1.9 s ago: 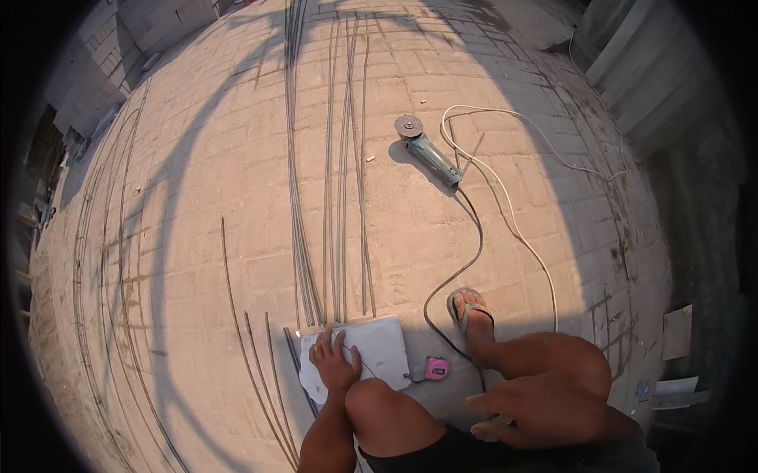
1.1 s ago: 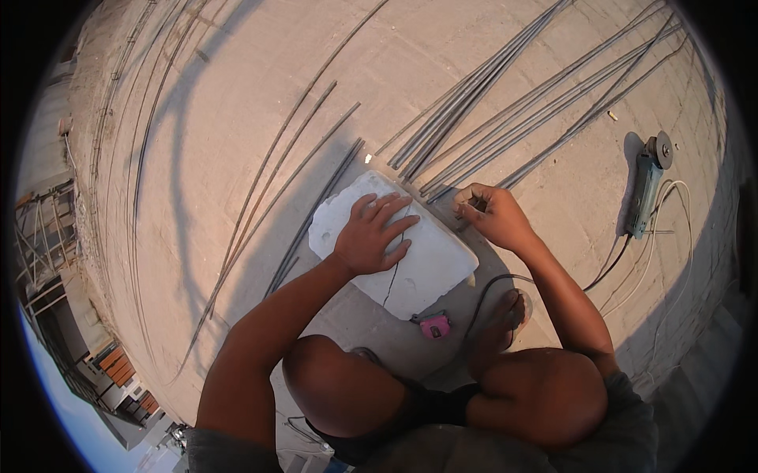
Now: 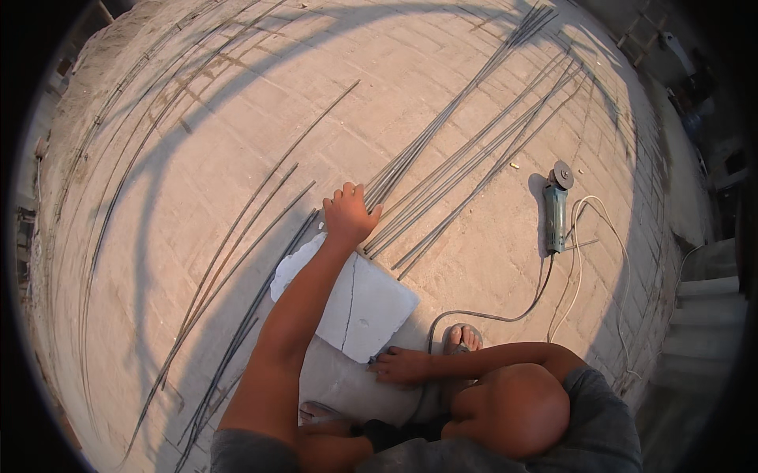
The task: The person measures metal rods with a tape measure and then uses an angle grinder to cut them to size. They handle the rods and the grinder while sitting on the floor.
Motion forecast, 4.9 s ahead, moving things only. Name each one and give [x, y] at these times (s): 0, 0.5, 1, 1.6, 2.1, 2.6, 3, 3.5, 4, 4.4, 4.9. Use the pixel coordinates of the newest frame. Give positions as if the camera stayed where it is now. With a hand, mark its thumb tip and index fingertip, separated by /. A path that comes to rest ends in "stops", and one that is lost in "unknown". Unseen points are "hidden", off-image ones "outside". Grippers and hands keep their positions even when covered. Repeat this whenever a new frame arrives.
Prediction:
pink and teal tape measure: hidden hidden hidden hidden [369, 351] [347, 329] [361, 346] [360, 387] [360, 352] [363, 373] [334, 387]
bundle of metal rods: [448, 110] [454, 103] [420, 90] [407, 42] stops
left hand: [376, 210]/[359, 191] [378, 204]/[365, 195] [339, 172]/[325, 163] [292, 171]/[282, 155] [320, 277]/[330, 270] [340, 300]/[364, 305] [355, 339]/[364, 339] [348, 372]/[354, 371] [366, 323]/[372, 333] [347, 371]/[350, 383] [314, 386]/[319, 391]
right hand: [394, 380]/[382, 378] [391, 384]/[380, 380] [389, 391]/[373, 384] [388, 386]/[376, 382] [365, 374]/[361, 357] [340, 337]/[365, 307] [425, 266]/[440, 252] [562, 127]/[558, 123] [376, 315]/[374, 315] [509, 174]/[500, 177] [586, 174]/[580, 173]

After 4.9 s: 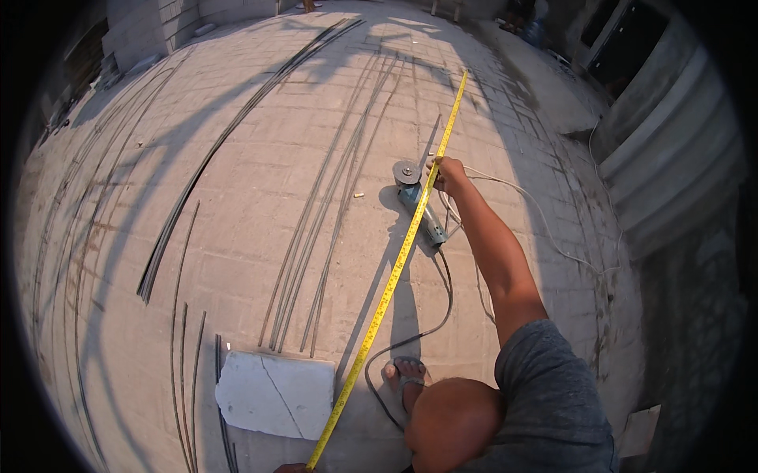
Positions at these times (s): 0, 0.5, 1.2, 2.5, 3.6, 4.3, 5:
pink and teal tape measure: [310, 468] [306, 441] [285, 466] [296, 461] [256, 439] stops
left hand: outside [308, 418]/[319, 426] [285, 444]/[297, 452] [293, 440]/[304, 446] [253, 417]/[265, 427] stops
right hand: [435, 157]/[430, 159] [354, 248]/[344, 252] [362, 164]/[356, 167] [366, 166]/[358, 167] [410, 401]/[419, 404] [404, 399]/[410, 403] [400, 404]/[406, 406]

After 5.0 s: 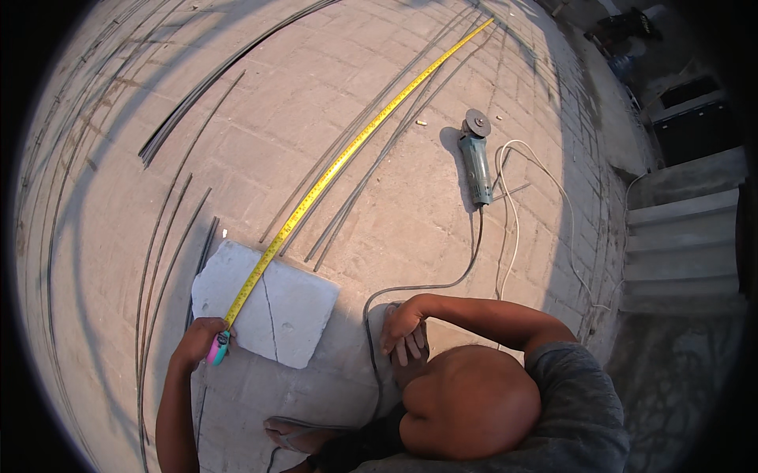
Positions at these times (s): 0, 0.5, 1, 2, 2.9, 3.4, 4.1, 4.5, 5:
pink and teal tape measure: [218, 348] [217, 348] [220, 346] [211, 344] [210, 336] [209, 333] [207, 335] [208, 343] [311, 322]
left hand: [223, 323]/[233, 338] [222, 323]/[233, 337] [225, 321]/[232, 334] [214, 317]/[222, 330] [214, 310]/[223, 323] [215, 307]/[225, 321] [216, 310]/[225, 323] [218, 318]/[226, 332] [309, 285]/[313, 303]
right hand: [386, 351]/[387, 355] [385, 352]/[386, 356] [387, 350]/[388, 353] [358, 252]/[350, 229] [358, 246]/[338, 224] [320, 236]/[313, 213] [303, 230]/[300, 208] [299, 234]/[299, 215] [416, 164]/[399, 162]

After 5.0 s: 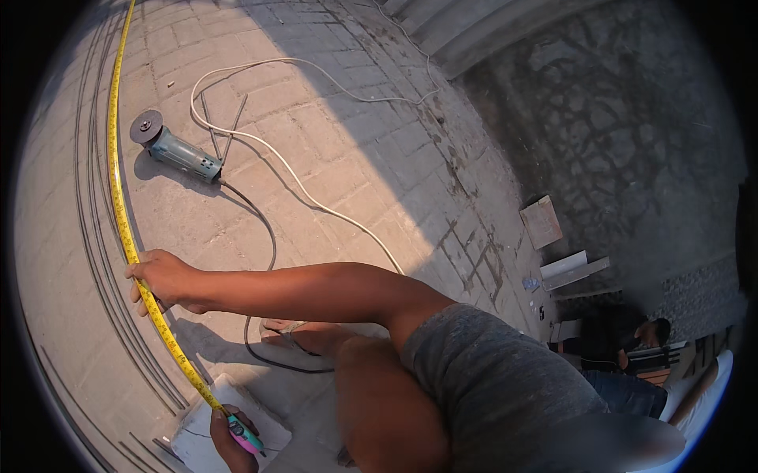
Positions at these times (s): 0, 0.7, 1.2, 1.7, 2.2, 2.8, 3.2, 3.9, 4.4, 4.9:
pink and teal tape measure: [245, 435] [272, 368] [321, 365] [320, 356] [279, 343] [272, 352] [266, 355] [294, 352] [267, 318] [151, 294]
left hand: [215, 410]/[233, 410] [259, 329]/[272, 324] [316, 335]/[326, 336] [312, 329]/[319, 328] [261, 316]/[267, 307] [255, 327]/[256, 311] [252, 331]/[249, 311] [281, 329]/[265, 305] [238, 315]/[224, 301] [145, 394]/[137, 395]
right hand: [132, 263]/[128, 273] [233, 203]/[221, 214] [313, 243]/[301, 251] [321, 233]/[307, 245] [270, 315]/[268, 312] [264, 321]/[258, 313] [265, 327]/[260, 319] [283, 328]/[280, 326] [276, 342]/[241, 303] [166, 307]/[134, 290]

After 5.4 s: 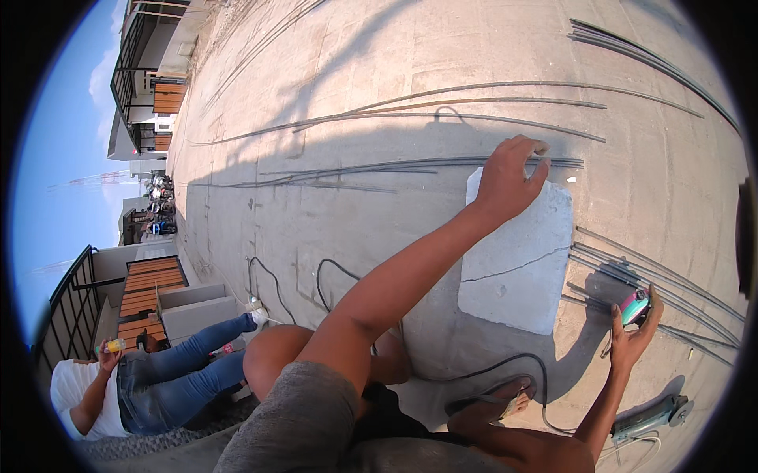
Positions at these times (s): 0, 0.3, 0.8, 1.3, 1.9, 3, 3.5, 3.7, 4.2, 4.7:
pink and teal tape measure: [634, 309] [609, 363] [605, 376] [607, 373] [606, 373] [597, 374] [591, 386] [586, 392] [584, 399] [584, 399]
pair of long metal rods: [373, 112] [373, 112] [373, 112] [372, 110] [347, 119] [392, 122] [382, 138] [348, 140] [353, 145] [362, 149]
left hand: [546, 168]/[545, 150] [493, 141]/[495, 116] [472, 121]/[473, 113] [462, 115]/[460, 106] [461, 127]/[458, 124] [437, 133]/[427, 124] [425, 158]/[413, 152] [421, 156]/[402, 154] [428, 161]/[404, 162] [433, 165]/[410, 169]
right hand: [617, 306]/[651, 285] [599, 361]/[631, 343] [600, 382]/[621, 364] [602, 375]/[622, 361] [599, 365]/[617, 353] [586, 373]/[610, 363] [577, 382]/[606, 368] [580, 382]/[608, 370] [595, 332]/[611, 302] [605, 290]/[624, 269]

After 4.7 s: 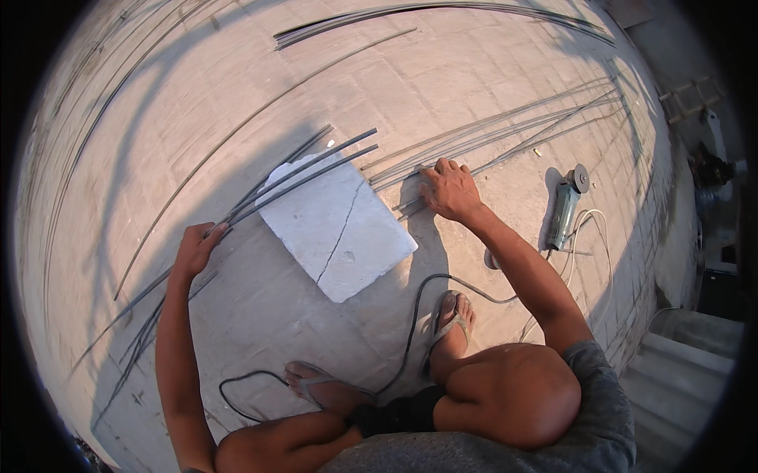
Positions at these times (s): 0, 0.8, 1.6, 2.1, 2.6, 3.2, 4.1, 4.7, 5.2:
pair of long metal rods: [172, 271] [174, 272] [219, 319] [258, 273] [263, 274] [367, 255] [378, 193] [411, 182] [387, 191]
left hand: [225, 224]/[212, 243] [220, 226]/[205, 250] [350, 279]/[331, 270] [252, 298]/[233, 302] [299, 274]/[281, 281] [304, 309]/[283, 306] [252, 277]/[234, 283] [292, 255]/[268, 270] [285, 254]/[257, 270]
right hand: [427, 188]/[425, 164] [377, 220]/[377, 208] [430, 227]/[446, 214] unknown

